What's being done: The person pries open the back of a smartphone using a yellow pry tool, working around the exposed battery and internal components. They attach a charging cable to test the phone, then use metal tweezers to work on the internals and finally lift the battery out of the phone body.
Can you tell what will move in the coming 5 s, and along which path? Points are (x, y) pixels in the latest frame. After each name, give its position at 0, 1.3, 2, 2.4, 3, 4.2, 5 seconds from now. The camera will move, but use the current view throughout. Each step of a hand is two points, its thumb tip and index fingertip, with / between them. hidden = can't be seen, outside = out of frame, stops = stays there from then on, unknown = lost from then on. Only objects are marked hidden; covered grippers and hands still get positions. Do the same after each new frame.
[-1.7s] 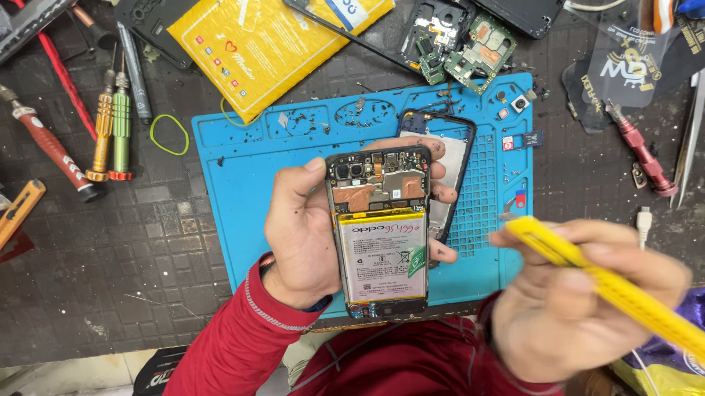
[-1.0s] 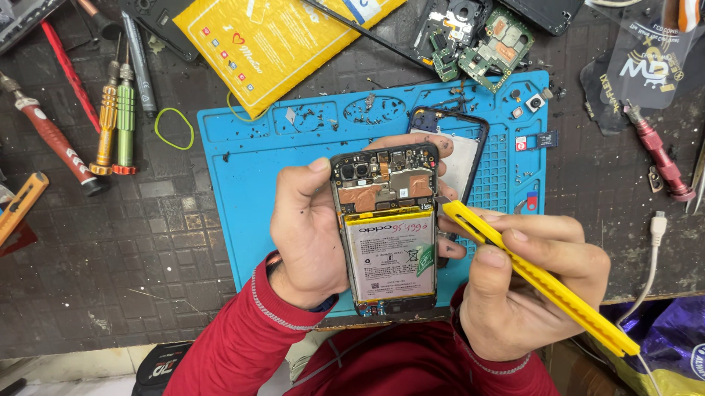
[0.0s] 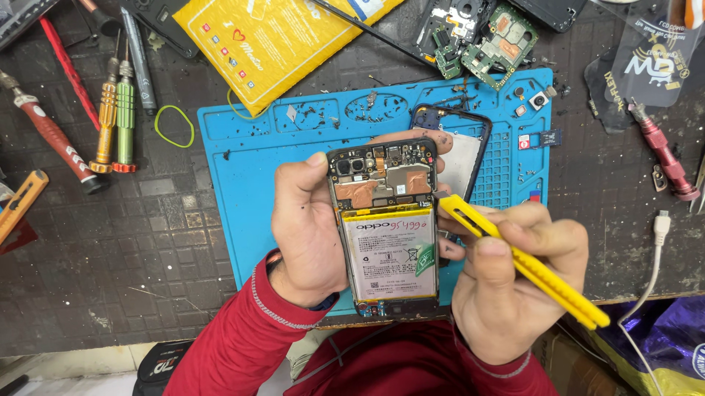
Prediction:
opened smartphone with exposed battery: (388, 230) (390, 233) (397, 236) (400, 238) (398, 236) (398, 235) (407, 243)
yellow utility knife: (522, 260) (526, 216) (614, 247) (588, 186) (580, 203) (576, 147) (540, 80)
left hand: (317, 149)/(428, 144) (317, 154)/(433, 142) (331, 165)/(451, 158) (344, 169)/(454, 162) (342, 168)/(451, 158) (342, 164)/(443, 160) (362, 169)/(456, 175)
right hand: (490, 242)/(517, 236) (514, 211)/(512, 204) (599, 250)/(598, 234) (572, 199)/(585, 179) (538, 195)/(565, 175) (550, 165)/(548, 147) (521, 103)/(500, 98)

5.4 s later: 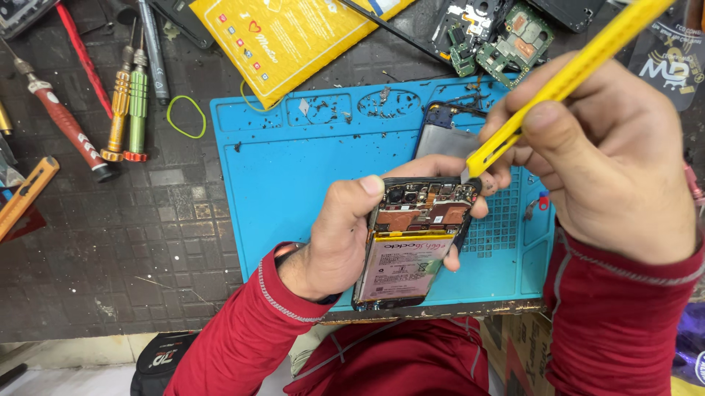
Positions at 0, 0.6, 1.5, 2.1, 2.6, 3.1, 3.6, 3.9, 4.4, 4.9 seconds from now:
opened smartphone with exposed battery: (414, 241) (414, 240) (411, 238) (416, 245) (415, 238) (416, 242) (416, 236) (413, 233) (401, 219) (394, 217)
yellow utility knife: (565, 79) (564, 153) (555, 232) (524, 92) (552, 89) (502, 91) (552, 90) (582, 92) (583, 146) (565, 193)
left hand: (373, 170)/(466, 175) (372, 172)/(469, 167) (374, 170)/(461, 175) (385, 174)/(473, 179) (382, 163)/(472, 167) (392, 167)/(475, 178) (393, 152)/(475, 168) (390, 150)/(474, 166) (349, 138)/(447, 144) (325, 139)/(425, 136)
right hand: (539, 104)/(521, 98) (524, 166)/(543, 143) (478, 209)/(512, 174) (507, 118)/(491, 111) (499, 122)/(501, 112) (489, 108)/(470, 106) (511, 123)/(514, 110) (570, 99)/(551, 95) (609, 149)/(583, 143) (548, 187)/(547, 178)

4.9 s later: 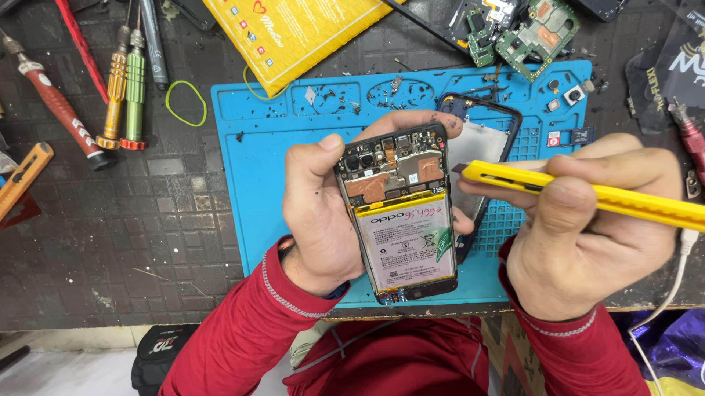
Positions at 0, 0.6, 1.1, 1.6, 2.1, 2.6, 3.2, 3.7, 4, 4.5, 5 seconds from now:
opened smartphone with exposed battery: (401, 213) (401, 211) (398, 209) (400, 207) (396, 206) (400, 206) (400, 213) (400, 215) (400, 214) (385, 199) (384, 195)
yellow utility knife: (584, 194) (574, 261) (570, 159) (548, 277) (568, 164) (601, 179) (465, 234) (453, 207) (455, 180) (620, 190) (635, 200)
white charging cable: (679, 280) (679, 280) (679, 280) (679, 280) (679, 280) (679, 280) (679, 280) (679, 280) (679, 280) (679, 280) (679, 234)
left hand: (331, 130)/(436, 129) (328, 136)/(433, 132) (321, 133)/(428, 126) (320, 138)/(426, 121) (316, 132)/(422, 125) (340, 144)/(429, 117) (379, 195)/(439, 127) (382, 194)/(444, 126) (380, 198)/(442, 122) (346, 173)/(421, 99) (332, 169)/(383, 103)
right hand: (567, 187)/(564, 177) (513, 215)/(547, 187) (559, 146)/(539, 158) (497, 221)/(530, 200) (555, 151)/(537, 161) (618, 167)/(575, 170) (446, 185)/(450, 176) (437, 202)/(454, 170) (446, 176)/(458, 157) (614, 211)/(632, 185) (675, 252)/(690, 253)

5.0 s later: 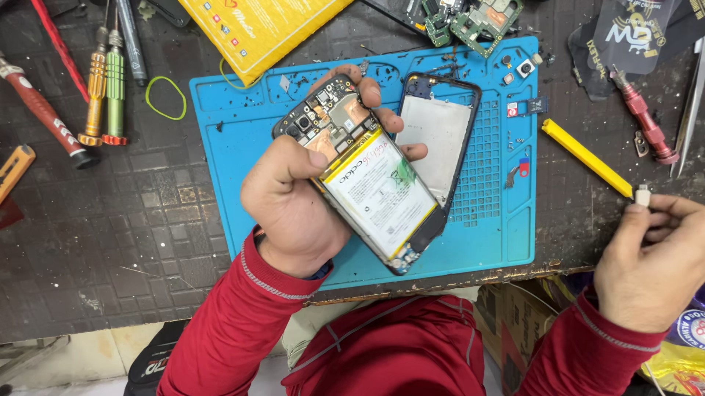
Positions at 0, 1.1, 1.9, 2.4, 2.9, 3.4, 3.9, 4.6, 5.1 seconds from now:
opened smartphone with exposed battery: (362, 176) (430, 144) (397, 123) (395, 118) (395, 116) (394, 115) (393, 115) (363, 191) (382, 192)
white charging cable: (642, 200) (543, 233) (493, 205) (490, 202) (487, 201) (486, 199) (482, 196) hidden hidden
left hand: (310, 153)/(354, 89) (420, 162)/(412, 113) (366, 120)/(377, 91) (373, 121)/(371, 97) (375, 124)/(363, 82) (388, 132)/(365, 94) (394, 135)/(364, 89) (259, 195)/(355, 147) (302, 213)/(374, 144)
right hand: (643, 220)/(657, 220) (495, 240)/(516, 189) (489, 206)/(512, 202) (489, 208)/(511, 197) (491, 216)/(509, 198) (487, 205)/(507, 198) (483, 198)/(500, 195) (433, 235)/(460, 240) (398, 246)/(428, 193)

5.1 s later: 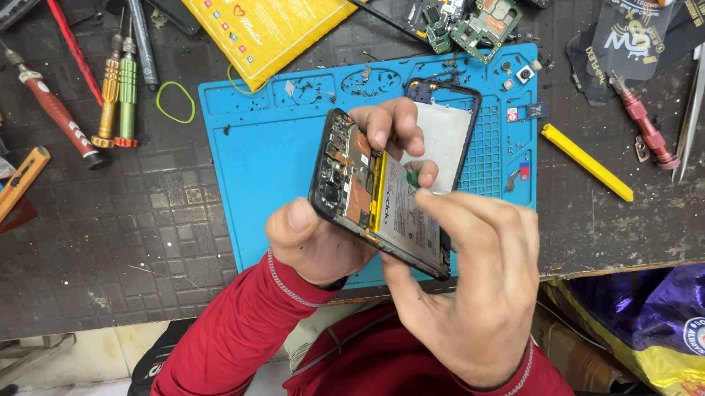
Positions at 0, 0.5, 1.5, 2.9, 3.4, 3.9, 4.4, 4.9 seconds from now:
opened smartphone with exposed battery: (383, 195) (390, 194) (436, 209) (453, 159) (446, 150) (448, 152) (442, 161) (437, 158)
left hand: (304, 213)/(375, 147) (328, 209)/(392, 150) (393, 168)/(422, 152) (415, 133)/(422, 132) (398, 123)/(412, 121) (404, 132)/(410, 133) (403, 137)/(399, 143) (396, 132)/(397, 142)
right hand: (400, 249)/(429, 196) (392, 230)/(404, 152) (428, 212)/(463, 194) (467, 177)/(458, 124) (463, 158)/(438, 99) (469, 161)/(443, 99) (462, 168)/(440, 110) (457, 162)/(434, 107)

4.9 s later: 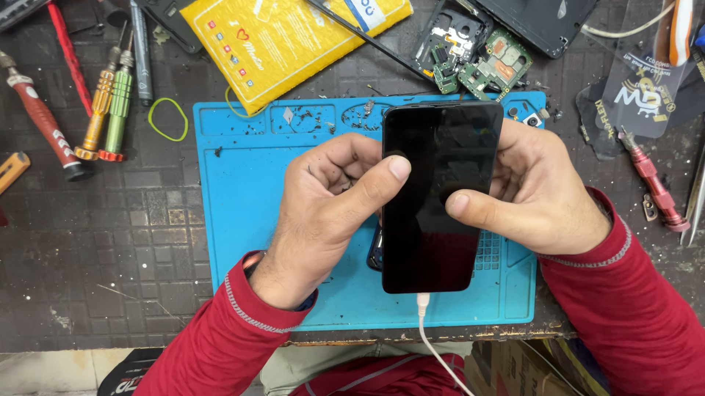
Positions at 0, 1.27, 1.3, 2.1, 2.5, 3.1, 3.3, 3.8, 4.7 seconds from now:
left hand: (396, 167)/(396, 177) (403, 168)/(401, 175) (403, 169)/(400, 176) (407, 176)/(407, 177) (406, 176)/(405, 177) (397, 173)/(400, 177) stops
right hand: (457, 202)/(436, 144) (480, 185)/(446, 145) (480, 185)/(446, 146) (491, 186)/(454, 155) (489, 187)/(450, 148) (480, 187)/(442, 143) (478, 187)/(444, 148) (486, 190)/(449, 150) (483, 192)/(444, 149)

